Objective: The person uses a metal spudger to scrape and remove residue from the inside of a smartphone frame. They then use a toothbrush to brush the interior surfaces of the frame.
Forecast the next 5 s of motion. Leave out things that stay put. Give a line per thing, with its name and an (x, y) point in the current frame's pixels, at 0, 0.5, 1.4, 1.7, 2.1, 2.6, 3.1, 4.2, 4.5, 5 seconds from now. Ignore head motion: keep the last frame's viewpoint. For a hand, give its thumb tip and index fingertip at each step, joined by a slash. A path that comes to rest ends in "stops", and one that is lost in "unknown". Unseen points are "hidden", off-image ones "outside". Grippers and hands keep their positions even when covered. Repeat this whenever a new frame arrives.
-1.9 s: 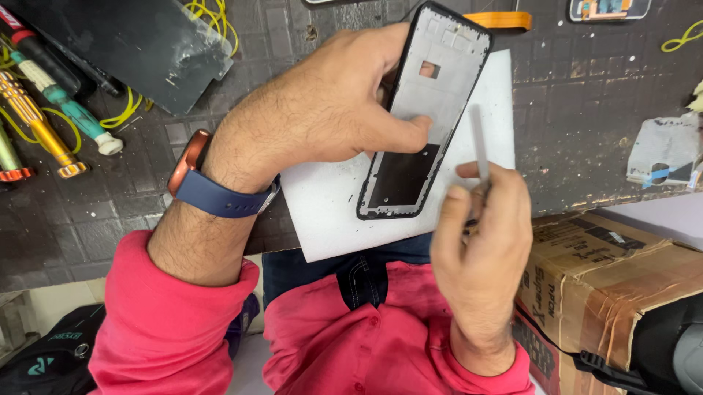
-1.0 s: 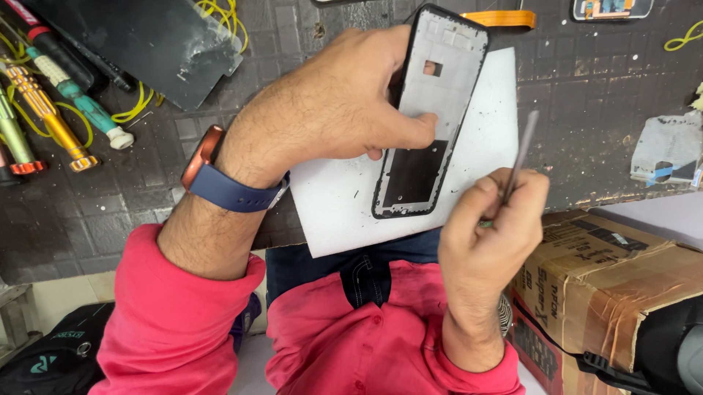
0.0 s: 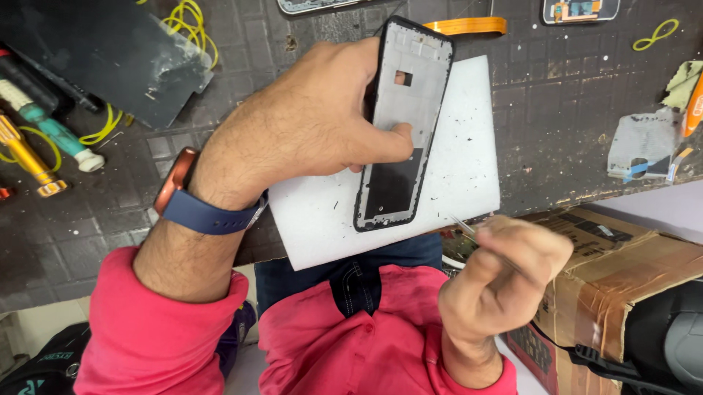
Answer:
thin metal spudger (tweezers): (494, 247) (451, 275) (455, 270) (467, 273) (480, 270) (485, 251) (499, 245) (497, 239) (489, 242) (501, 237)
right hand: (488, 243)/(490, 230) (435, 235)/(442, 241) (440, 229)/(447, 234) (447, 229)/(455, 233) (452, 225)/(457, 226) (455, 215)/(463, 212) (458, 214)/(469, 211) (464, 217)/(479, 208) (457, 215)/(475, 207) (468, 205)/(490, 199)

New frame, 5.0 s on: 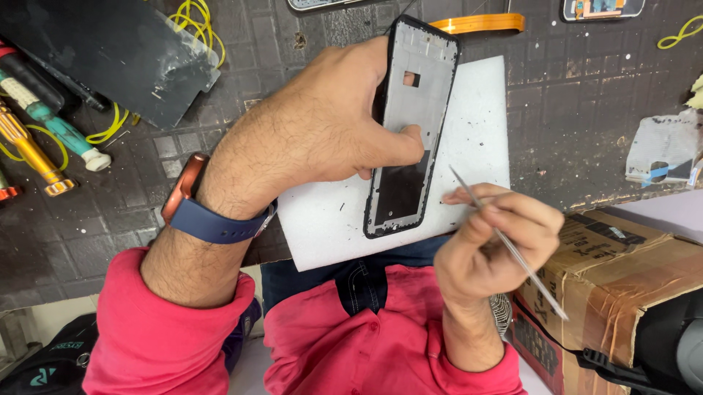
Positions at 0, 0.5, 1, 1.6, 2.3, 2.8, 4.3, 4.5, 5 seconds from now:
black and silver smartphone frame: (412, 127) (409, 144) (398, 161) (399, 163) (398, 162) (399, 161) (398, 166) (396, 166) (397, 171)
thin metal spudger (tweezers): (507, 241) (565, 177) (544, 185) (545, 184) (531, 186) (543, 198) (483, 192) (494, 166) (573, 133)
left hand: (418, 138)/(417, 82) (412, 157)/(406, 115) (401, 168)/(381, 141) (395, 168)/(372, 139) (395, 169)/(371, 135) (397, 170)/(377, 136) (405, 170)/(376, 132) (399, 172)/(373, 134) (409, 178)/(383, 138)
right hand: (474, 209)/(497, 202) (512, 160)/(534, 154) (506, 175)/(501, 180) (505, 170)/(506, 175) (491, 174)/(488, 180) (507, 180)/(516, 174) (478, 166)/(469, 160) (498, 156)/(488, 143) (548, 135)/(557, 132)

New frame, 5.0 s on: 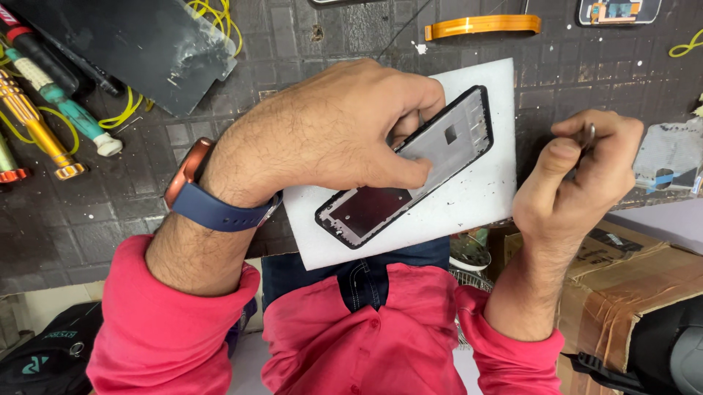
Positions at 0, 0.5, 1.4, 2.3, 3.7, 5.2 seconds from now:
black and silver smartphone frame: (413, 167) (455, 121) (432, 110) (425, 112) (421, 133) (420, 141)
thin metal spudger (tweezers): (588, 136) (679, 136) (575, 211) (566, 200) (580, 219) (511, 247)
white foam pad: (398, 167) (398, 167) (398, 167) (398, 167) (392, 179) (391, 188)
left hand: (425, 173)/(401, 132) (453, 120)/(476, 33) (417, 118)/(434, 64) (412, 116)/(424, 36) (444, 114)/(452, 68) (430, 124)/(424, 84)
right hand: (564, 137)/(570, 135) (647, 148)/(636, 123) (540, 197)/(542, 198) (528, 187)/(522, 192) (538, 212)/(543, 201) (465, 232)/(474, 224)

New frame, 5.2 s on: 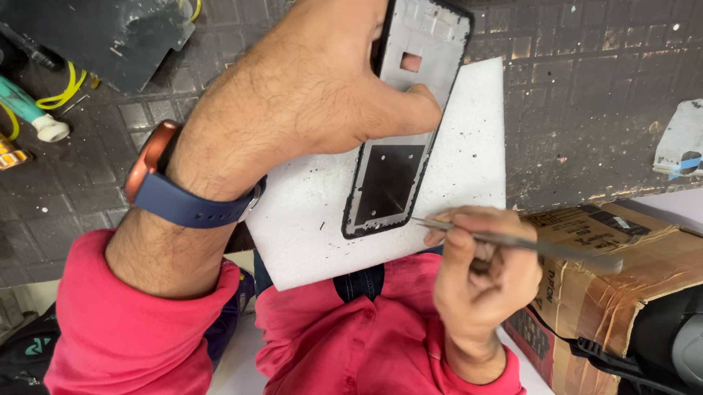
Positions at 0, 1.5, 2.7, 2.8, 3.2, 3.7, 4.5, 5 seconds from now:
black and silver smartphone frame: (406, 121) (400, 123) (412, 86) (403, 81) (317, 118) (292, 111) stops
thin metal spudger (tweezers): (512, 241) (403, 264) (530, 170) (549, 141) (586, 149) (598, 159) (523, 146) (522, 147)
white foam pad: (376, 176) (376, 176) (399, 171) (413, 149) (417, 129) (407, 101) stops
left hand: (418, 100)/(411, 51) (414, 99)/(402, 63) (406, 59)/(375, 48) (406, 76)/(386, 65) (347, 142)/(319, 48) (294, 119)/(219, 44) (293, 126)/(214, 44) (292, 122)/(212, 45)
right hand: (461, 224)/(472, 215) (398, 237)/(406, 222) (515, 173)/(504, 171) (525, 161)/(510, 161) (555, 164)/(535, 158) (545, 164)/(553, 148) (460, 151)/(481, 145) (460, 143)/(479, 138)

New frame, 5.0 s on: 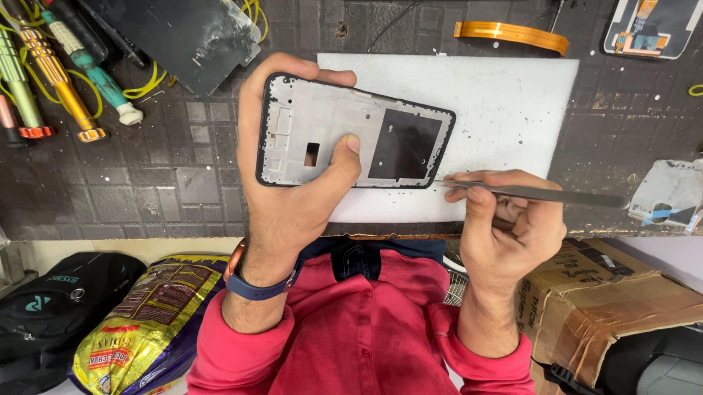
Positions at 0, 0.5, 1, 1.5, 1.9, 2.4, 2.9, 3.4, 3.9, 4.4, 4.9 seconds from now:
black and silver smartphone frame: (351, 134) (354, 136) (391, 170) (422, 157) (428, 165) (434, 154) (436, 154) (434, 166) (448, 172) (464, 171) (480, 170)
thin metal spudger (tweezers): (532, 192) (541, 155) (540, 149) (580, 133) (585, 134) (613, 175) (611, 186) (581, 196) (592, 173) (597, 207) (577, 222)
white foam pad: (439, 139) (439, 139) (439, 139) (439, 139) (439, 139) (439, 139) (439, 139) (439, 139) (459, 152) (459, 156) (469, 141)
left hand: (351, 143)/(307, 78) (352, 148)/(306, 81) (382, 195)/(308, 156) (402, 172)/(359, 134) (415, 173)/(378, 126) (409, 177)/(374, 149) (397, 160)/(374, 131) (404, 178)/(370, 151) (412, 179)/(389, 157) (432, 177)/(406, 154) (445, 179)/(425, 152)
right hand: (480, 180)/(497, 178) (496, 175)/(500, 161) (465, 181)/(497, 150) (524, 144)/(530, 138) (548, 147)/(533, 151) (619, 188)/(570, 185) (598, 187)/(580, 186) (575, 196)/(563, 186) (579, 177)/(564, 168) (598, 205)/(582, 193) (568, 217)/(564, 206)

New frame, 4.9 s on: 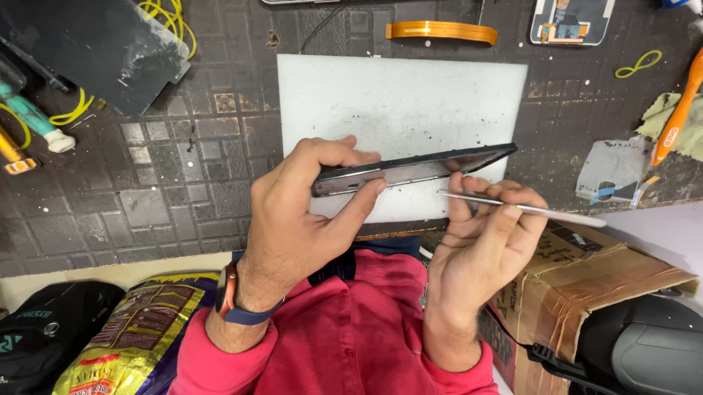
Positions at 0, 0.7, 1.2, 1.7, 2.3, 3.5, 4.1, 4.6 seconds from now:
black and silver smartphone frame: (411, 169) (405, 168) (408, 170) (405, 162) (404, 163) (402, 156) stops
thin metal spudger (tweezers): (521, 207) (505, 198) (493, 192) (484, 195) (488, 203) (448, 244) stops
right hand: (512, 203)/(507, 193) (478, 189)/(485, 184) (474, 177)/(482, 175) (460, 184)/(466, 182) (467, 188)/(477, 188) (426, 218)/(445, 216) (423, 222)/(441, 216) (431, 221)/(448, 219)

